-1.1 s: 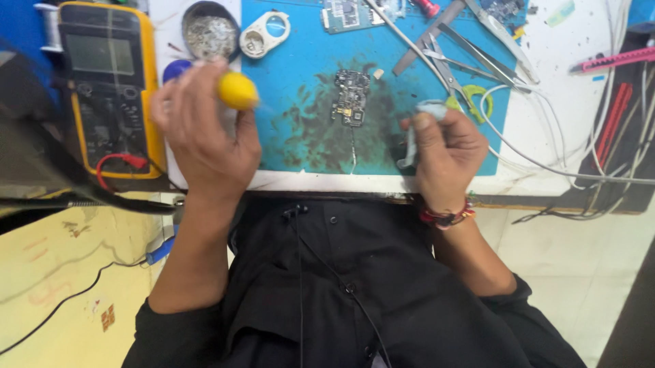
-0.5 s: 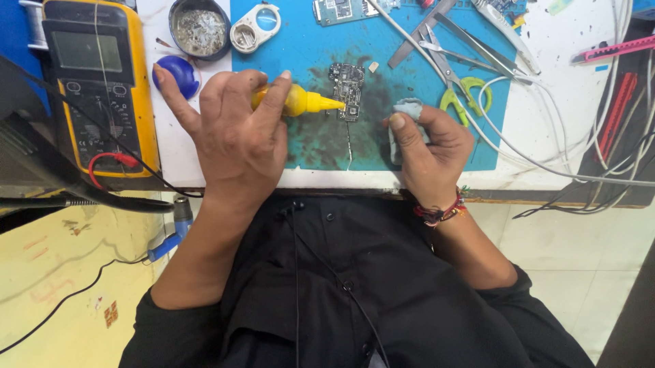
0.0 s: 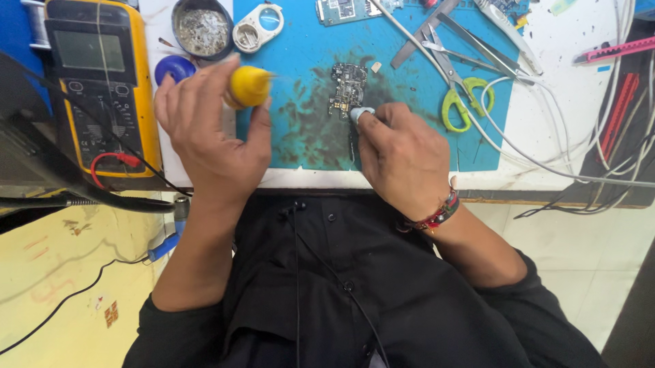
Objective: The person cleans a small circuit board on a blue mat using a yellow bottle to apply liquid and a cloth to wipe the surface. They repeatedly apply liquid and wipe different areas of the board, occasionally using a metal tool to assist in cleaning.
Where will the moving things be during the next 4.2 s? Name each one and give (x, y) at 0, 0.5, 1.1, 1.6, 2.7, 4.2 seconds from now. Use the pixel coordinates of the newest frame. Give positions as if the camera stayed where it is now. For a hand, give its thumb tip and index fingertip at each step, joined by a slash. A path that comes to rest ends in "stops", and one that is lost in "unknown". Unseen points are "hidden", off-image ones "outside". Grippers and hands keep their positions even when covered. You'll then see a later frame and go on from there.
yellow squeeze bottle: (245, 87) (210, 82) stops
stained light blue cloth: (361, 117) (354, 113) (359, 113) (359, 118) (358, 116) (388, 143)
left hand: (267, 101)/(238, 66) (248, 119)/(165, 102) (338, 134)/(341, 112) (338, 132)/(342, 110) (337, 131)/(343, 110) (339, 141)/(341, 118)
right hand: (361, 133)/(357, 118) (361, 132)/(354, 116) (365, 126)/(360, 113) (363, 130)/(356, 117) (361, 135)/(351, 119) (376, 150)/(381, 138)

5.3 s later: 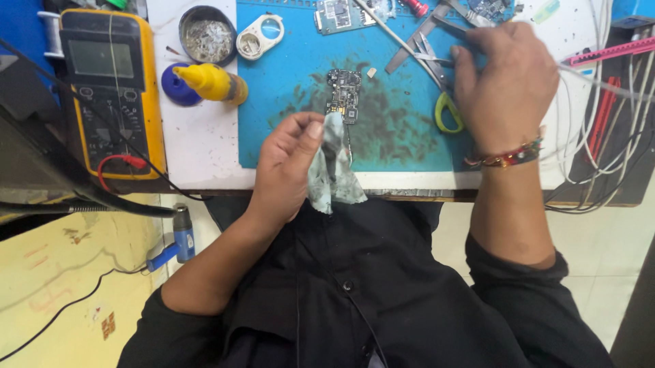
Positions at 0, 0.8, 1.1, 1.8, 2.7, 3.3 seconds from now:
metal tweezers: (455, 30) (463, 11) (447, 96) (420, 134) (384, 185) (381, 181)
left hand: (318, 129)/(331, 127) (337, 142)/(346, 132) (335, 141)/(344, 130) (339, 146)/(350, 134) stops
right hand: (465, 52)/(474, 43) (475, 23)/(486, 14) (432, 99)/(445, 83) (390, 142)/(393, 120) (359, 171)/(360, 163) (362, 172)/(354, 174)

